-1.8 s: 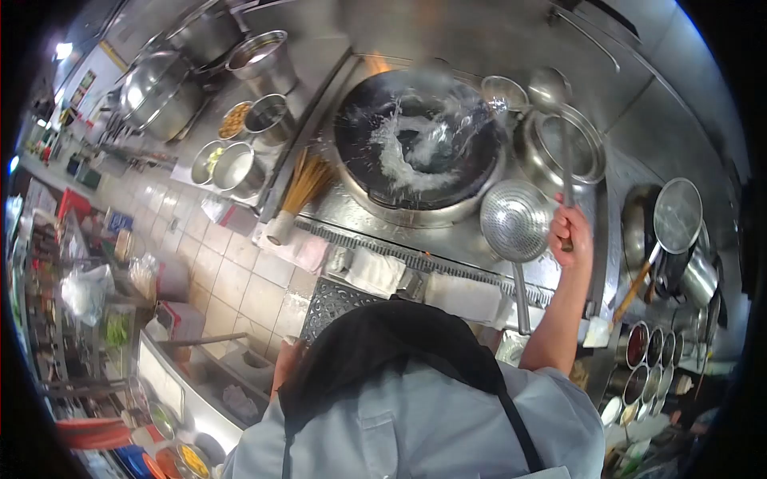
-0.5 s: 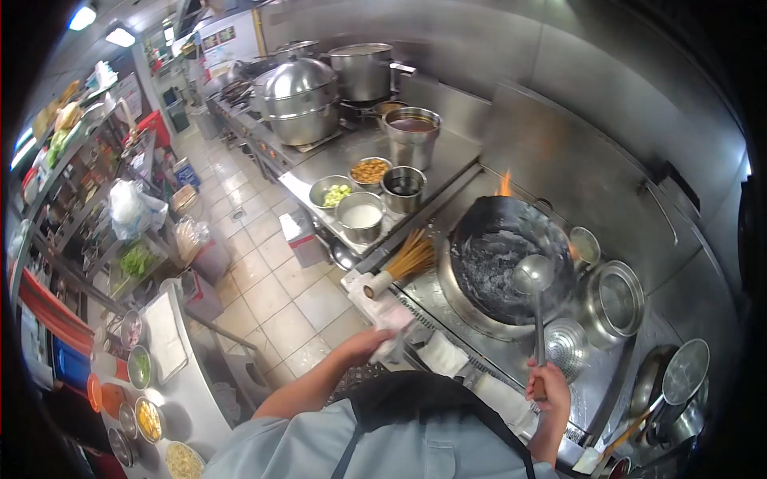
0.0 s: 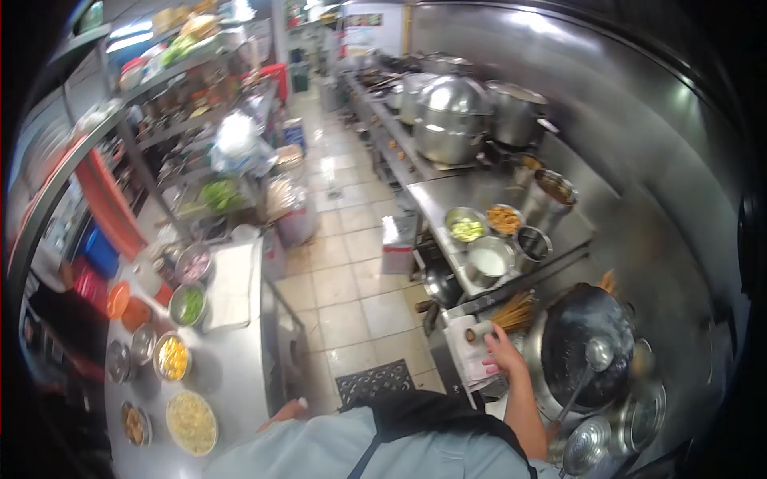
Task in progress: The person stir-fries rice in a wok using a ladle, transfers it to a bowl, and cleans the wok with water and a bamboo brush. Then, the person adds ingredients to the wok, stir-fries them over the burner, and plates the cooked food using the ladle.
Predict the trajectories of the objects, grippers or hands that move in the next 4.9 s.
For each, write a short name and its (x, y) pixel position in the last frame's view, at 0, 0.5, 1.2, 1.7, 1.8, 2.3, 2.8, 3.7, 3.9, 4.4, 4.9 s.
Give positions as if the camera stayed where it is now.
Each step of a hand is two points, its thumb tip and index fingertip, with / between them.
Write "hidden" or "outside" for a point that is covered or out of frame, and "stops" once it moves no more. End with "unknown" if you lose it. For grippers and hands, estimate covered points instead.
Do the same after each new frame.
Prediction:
long steel ladle: (584, 381) (584, 381) (584, 381) (585, 383) (581, 383) (569, 341) (565, 341) (572, 370) (565, 350) (547, 331) (534, 330)
bamboo wok brush: (503, 320) (507, 322) (591, 362) (625, 384) (608, 376) (609, 362) (591, 370) (577, 379) (622, 356) (590, 359) (586, 381)
crumpled white cloth: (301, 404) (307, 401) (438, 364) (554, 430) (562, 420) (560, 352) (558, 353) (562, 388) (554, 368) (533, 333) (497, 329)
left hand: (311, 413)/(304, 410) (314, 394)/(313, 393) (454, 364)/(450, 358) (548, 437)/(567, 424) (565, 417)/(577, 400) (573, 327)/(572, 328) (569, 335)/(567, 330) (568, 389)/(571, 383) (568, 350)/(565, 349) (531, 309)/(544, 319) (498, 308)/(510, 317)
right hand: (489, 339)/(495, 328) (498, 326)/(501, 326) (571, 420)/(582, 392) (613, 423)/(625, 409) (608, 409)/(615, 397) (611, 384)/(615, 375) (602, 390)/(600, 387) (594, 400)/(595, 387) (618, 384)/(625, 372) (600, 398)/(599, 392) (602, 401)/(601, 391)

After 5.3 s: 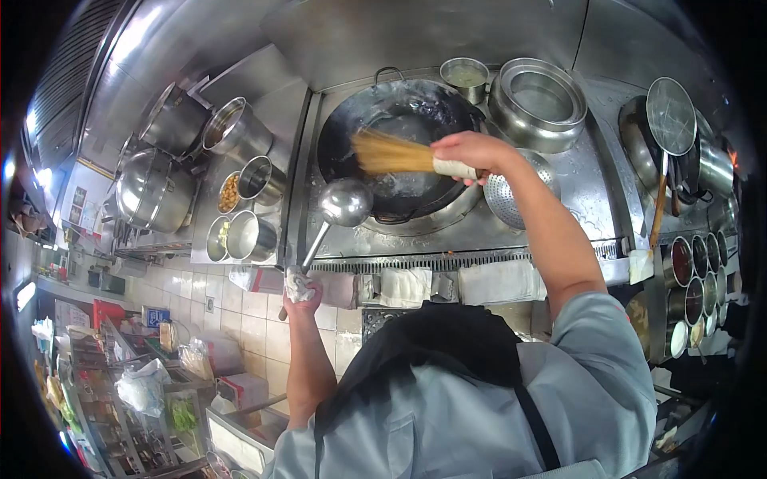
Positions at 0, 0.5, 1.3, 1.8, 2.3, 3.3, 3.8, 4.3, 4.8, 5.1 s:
long steel ladle: (322, 234) (324, 231) (289, 254) (304, 257) (308, 270) stops
bamboo wok brush: (410, 157) (387, 169) (436, 170) (355, 151) (404, 162) (407, 141) (355, 161) (367, 181) (536, 117) (560, 175)
crumpled white cloth: (298, 286) (295, 280) (251, 299) (298, 298) (390, 237) (322, 313) (317, 356) (376, 243) (399, 229) (389, 248)
left hand: (288, 278)/(294, 270) (286, 272)/(293, 263) (223, 288)/(236, 275) (287, 298)/(290, 293) (375, 216)/(388, 217) (310, 302)/(328, 298) (294, 344)/(313, 339) (358, 221)/(377, 224) (389, 214)/(393, 208) (375, 226)/(381, 223)
right hand: (435, 158)/(430, 155) (412, 163)/(408, 159) (459, 177)/(456, 164) (368, 177)/(375, 163) (407, 189)/(407, 176) (436, 161)/(437, 149) (378, 184)/(381, 164) (395, 201)/(400, 194) (561, 148)/(561, 133) (580, 206)/(581, 193)

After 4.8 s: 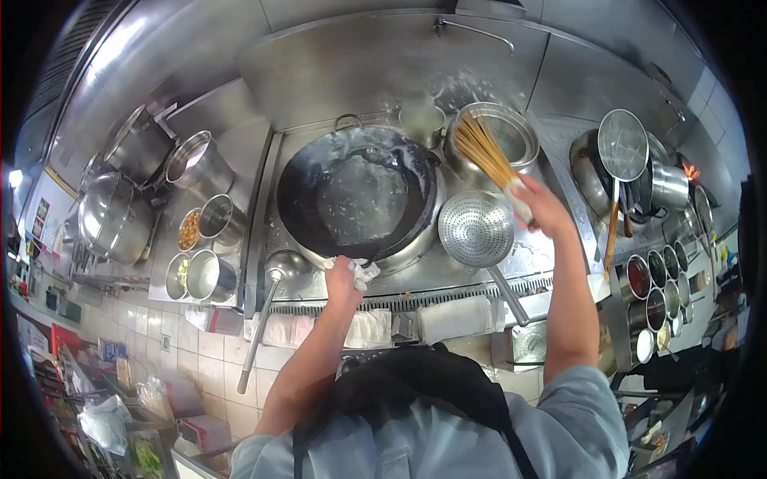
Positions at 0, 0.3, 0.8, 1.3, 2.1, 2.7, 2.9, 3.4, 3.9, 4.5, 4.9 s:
long steel ladle: (266, 309) (266, 309) (266, 309) (266, 309) (266, 309) (266, 309) (266, 309) (266, 309) (216, 315) (195, 299) (315, 160)
bamboo wok brush: (491, 162) (514, 215) (471, 193) (438, 193) (387, 184) (331, 216) (392, 198) (319, 194) (313, 290) (281, 289) (281, 289)
black wok: (356, 193) (359, 197) (341, 188) (323, 189) (355, 192) stops
crumpled white cloth: (358, 272) (346, 289) (299, 303) (277, 318) (328, 280) (306, 437) (330, 462) (309, 429) (242, 384) (203, 376) (212, 348)
left hand: (349, 257)/(352, 252) (336, 270)/(342, 267) (309, 283)/(315, 283) (293, 301)/(307, 301) (325, 258)/(335, 260) (291, 427)/(305, 423) (312, 454)/(324, 446) (299, 432)/(303, 423) (221, 381)/(238, 367) (208, 367)/(218, 352) (233, 337)/(221, 318)
right hand: (514, 190)/(514, 175) (533, 241)/(534, 229) (495, 233)/(499, 216) (460, 235)/(470, 213) (419, 227)/(421, 198) (350, 230)/(344, 219) (373, 215)/(368, 205) (347, 201)/(344, 205) (320, 307)/(325, 301) (219, 329)/(225, 329) (324, 251)/(337, 242)

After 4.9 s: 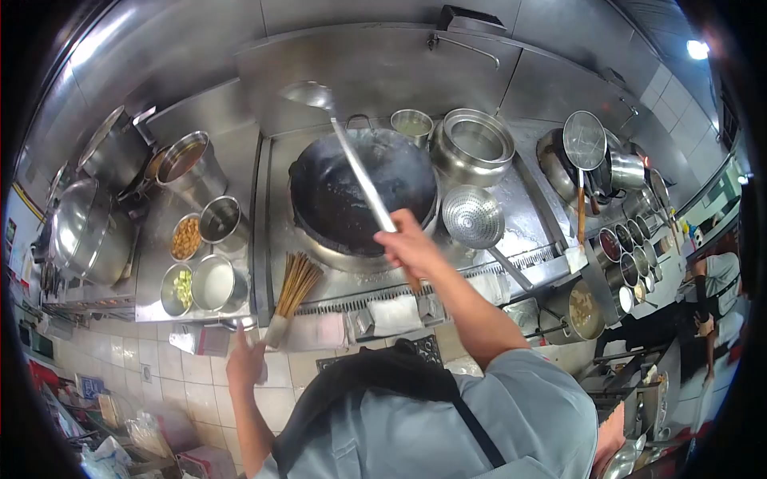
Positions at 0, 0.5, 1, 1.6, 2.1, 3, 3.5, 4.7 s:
long steel ladle: (350, 153) (413, 134) (484, 145) (487, 142) (211, 153) (248, 188) (216, 252) (214, 237)
crumpled white cloth: (253, 357) (297, 360) (289, 368) (272, 333) (281, 325) (279, 331) stops
left hand: (265, 344)/(245, 326) (303, 339)/(287, 338) (283, 348)/(275, 349) (268, 331)/(263, 324) (292, 330)/(277, 318) (172, 315)/(179, 317) (175, 311)/(180, 312) (191, 284)/(178, 276)
right hand: (376, 234)/(383, 226) (419, 140)/(421, 144) (505, 174)/(503, 172) (480, 218)/(478, 210) (200, 181)/(205, 182) (241, 259)/(240, 253) (211, 286)/(212, 287) (209, 273)/(207, 276)

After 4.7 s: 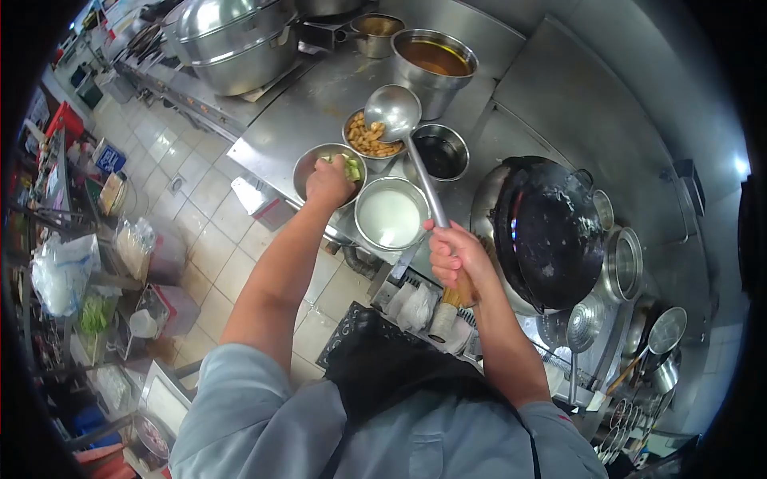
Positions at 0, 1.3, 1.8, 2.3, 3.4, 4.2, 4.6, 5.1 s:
long steel ladle: (417, 162) (583, 323) (594, 366) (607, 435) (616, 436) (609, 366) (567, 319) (533, 306)
left hand: (350, 183)/(338, 161) (333, 152)/(334, 155) (355, 156)/(352, 157) (414, 141)/(417, 141) (565, 322)/(557, 307) (531, 380)/(527, 374) (429, 385)/(425, 377) (396, 446)/(389, 439)
right hand: (439, 229)/(426, 225) (557, 379)/(557, 371) (561, 410)/(562, 401) (583, 452)/(584, 448) (612, 449)/(613, 446) (604, 416)/(605, 411) (552, 374)/(552, 365) (509, 369)/(499, 369)

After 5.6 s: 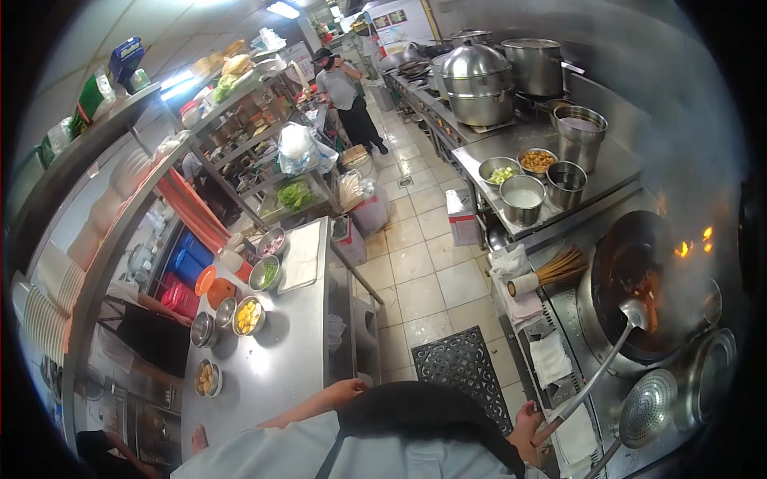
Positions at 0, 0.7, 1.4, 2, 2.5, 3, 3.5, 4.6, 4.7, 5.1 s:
long steel ladle: (606, 362) hidden hidden hidden (575, 365) (618, 348) (660, 347) (580, 221) (571, 219) (550, 222)
steel bowl of fried chunks: (207, 378) (207, 378) (204, 377) (216, 372) (267, 347) (296, 336) (270, 353) stops
left hand: (368, 393)/(368, 391) (313, 389)/(318, 387) (207, 390)/(210, 393) (219, 392)/(220, 393) (256, 365)/(260, 364) (290, 346)/(296, 343) (323, 333)/(330, 334) (522, 197)/(523, 197) stops
right hand: (544, 408)/(542, 403) (528, 379)/(523, 382) (447, 371)/(449, 370) (432, 375)/(435, 373) (458, 335)/(467, 327) (571, 406)/(592, 402) (617, 392)/(621, 387) (570, 301)/(570, 294) (564, 297)/(564, 291) (551, 290)/(550, 288)

